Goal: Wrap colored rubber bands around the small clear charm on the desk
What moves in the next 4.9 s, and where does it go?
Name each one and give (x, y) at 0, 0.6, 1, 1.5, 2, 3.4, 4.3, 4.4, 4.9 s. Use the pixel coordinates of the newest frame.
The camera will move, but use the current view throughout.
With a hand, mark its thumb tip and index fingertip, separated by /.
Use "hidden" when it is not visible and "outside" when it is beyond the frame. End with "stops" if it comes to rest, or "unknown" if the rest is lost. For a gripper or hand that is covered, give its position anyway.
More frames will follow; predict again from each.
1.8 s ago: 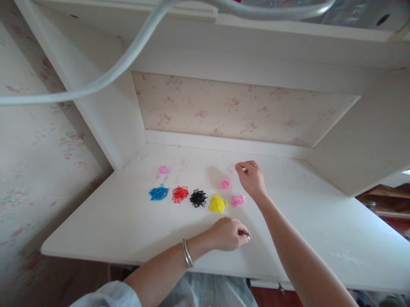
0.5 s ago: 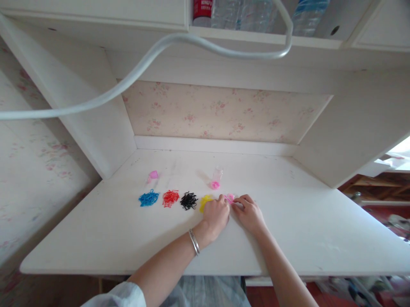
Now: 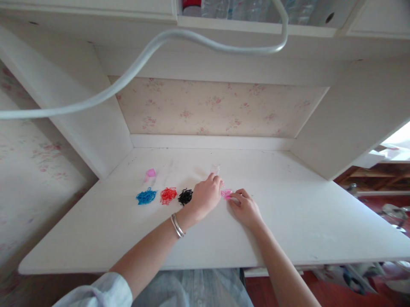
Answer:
pink rubber band: (222, 182) (215, 162) (214, 164) hidden hidden hidden hidden hidden hidden
pink rubber band: hidden hidden (233, 192) (226, 164) (218, 160) hidden hidden hidden hidden
left hand: (221, 183)/(220, 184) (215, 160)/(216, 162) (213, 162)/(214, 164) (224, 219)/(224, 225) (223, 223)/(224, 226) (223, 225)/(224, 229) (223, 222)/(223, 226) (221, 217)/(222, 222) (225, 195)/(220, 196)
right hand: (231, 199)/(228, 197) (229, 200)/(225, 199) (237, 194)/(233, 194) (229, 166)/(227, 165) (222, 162)/(220, 161) (231, 189)/(229, 188) (224, 166)/(223, 166) (226, 175)/(225, 175) (228, 201)/(224, 198)

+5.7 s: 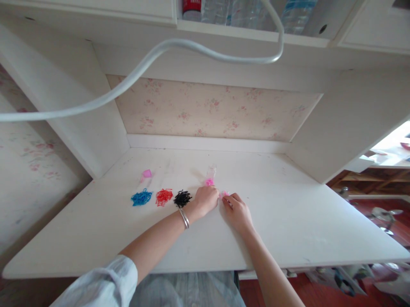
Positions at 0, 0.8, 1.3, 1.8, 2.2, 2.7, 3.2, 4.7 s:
pink rubber band: hidden (228, 196) (228, 196) (231, 192) (229, 167) (212, 163) hidden hidden
left hand: (219, 195)/(218, 197) (213, 163)/(214, 164) (210, 164)/(212, 166) (221, 199)/(225, 199) (229, 221)/(230, 221) (227, 222)/(229, 223) (226, 220)/(228, 221) (223, 219)/(226, 221)
right hand: (226, 200)/(222, 200) (232, 195)/(229, 196) (232, 195)/(229, 196) (235, 193)/(233, 194) (232, 167)/(230, 167) (214, 162)/(214, 162) (224, 174)/(222, 174) (230, 194)/(227, 194)

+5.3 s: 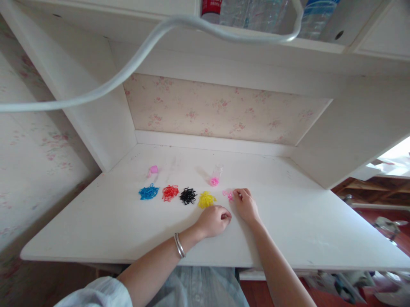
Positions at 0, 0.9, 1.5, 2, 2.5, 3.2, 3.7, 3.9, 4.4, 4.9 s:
pink rubber band: (233, 193) (239, 187) (223, 163) (222, 163) hidden hidden hidden hidden hidden hidden
pink rubber band: hidden hidden hidden hidden hidden hidden (225, 178) (220, 163) (220, 164) hidden
left hand: (229, 218)/(232, 221) (229, 219)/(233, 220) (230, 220)/(232, 221) (230, 220)/(233, 221) (223, 202)/(224, 205) (223, 193)/(224, 194) (225, 179)/(224, 181) (219, 162)/(220, 164) (218, 163)/(220, 165) (224, 201)/(226, 206)
right hand: (236, 192)/(233, 194) (242, 187)/(242, 185) (226, 163)/(224, 162) (225, 162)/(223, 161) (241, 195)/(238, 195) (234, 203)/(232, 203) (235, 200)/(232, 201) (237, 199)/(234, 201) (238, 198)/(235, 201) (245, 191)/(241, 194)

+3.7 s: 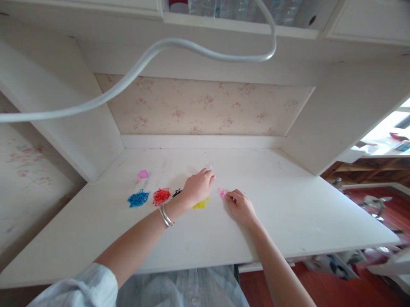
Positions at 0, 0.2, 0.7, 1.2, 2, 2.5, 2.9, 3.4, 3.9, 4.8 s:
pink rubber band: (214, 176) (207, 161) (208, 162) hidden hidden hidden hidden hidden hidden hidden
pink rubber band: hidden hidden hidden hidden hidden hidden hidden hidden (225, 195) (225, 185)
left hand: (213, 177)/(213, 179) (205, 161)/(207, 162) (206, 161)/(208, 163) (213, 200)/(217, 204) (209, 206)/(214, 209) (211, 204)/(213, 208) (221, 197)/(222, 197) (218, 195)/(221, 195) (210, 171)/(211, 173) (203, 179)/(205, 183)
right hand: (227, 196)/(224, 198) (228, 196)/(226, 198) (229, 195)/(227, 198) (234, 187)/(232, 190) (213, 160)/(213, 160) (226, 198)/(225, 196) (228, 198)/(225, 199) (230, 196)/(226, 198) (229, 196)/(227, 198) (231, 186)/(228, 188)

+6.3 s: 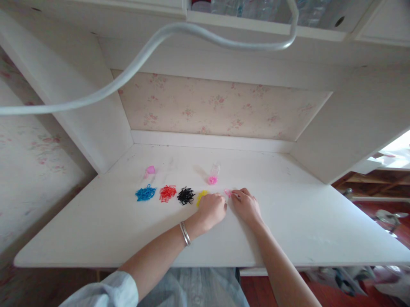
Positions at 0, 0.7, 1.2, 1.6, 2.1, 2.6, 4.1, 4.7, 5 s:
left hand: (226, 204)/(223, 205) (227, 195)/(229, 196) (227, 196)/(228, 197) (221, 191)/(220, 191) (213, 162)/(214, 164) (216, 162)/(216, 165) (208, 191)/(209, 192) (207, 190)/(211, 192) (214, 180)/(213, 180)
right hand: (235, 195)/(231, 193) (233, 195)/(232, 194) (237, 193)/(234, 193) (234, 195)/(231, 191) (231, 194)/(229, 189) (232, 192)/(229, 192) (233, 187)/(228, 188) (233, 188)/(228, 189) (231, 192)/(227, 190)

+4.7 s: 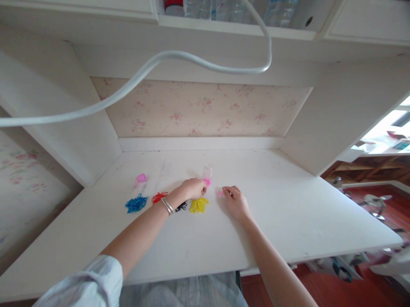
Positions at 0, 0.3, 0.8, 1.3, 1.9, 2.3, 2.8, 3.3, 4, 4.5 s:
pink rubber band: hidden hidden (219, 193) (219, 192) (218, 173) (208, 164) hidden hidden hidden hidden
left hand: (200, 194)/(204, 196) (205, 184)/(205, 184) (209, 161)/(208, 160) (210, 163)/(211, 161) (210, 192)/(212, 192) (215, 216)/(217, 216) (212, 203)/(212, 206) (215, 195)/(215, 197) (212, 194)/(216, 196) (210, 188)/(210, 190)
right hand: (225, 189)/(221, 191) (224, 194)/(220, 192) (221, 193)/(218, 194) (222, 193)/(219, 194) (221, 174)/(218, 175) (211, 164)/(209, 164) (223, 172)/(220, 173) (226, 194)/(223, 191) (224, 194)/(222, 194) (227, 190)/(225, 190)

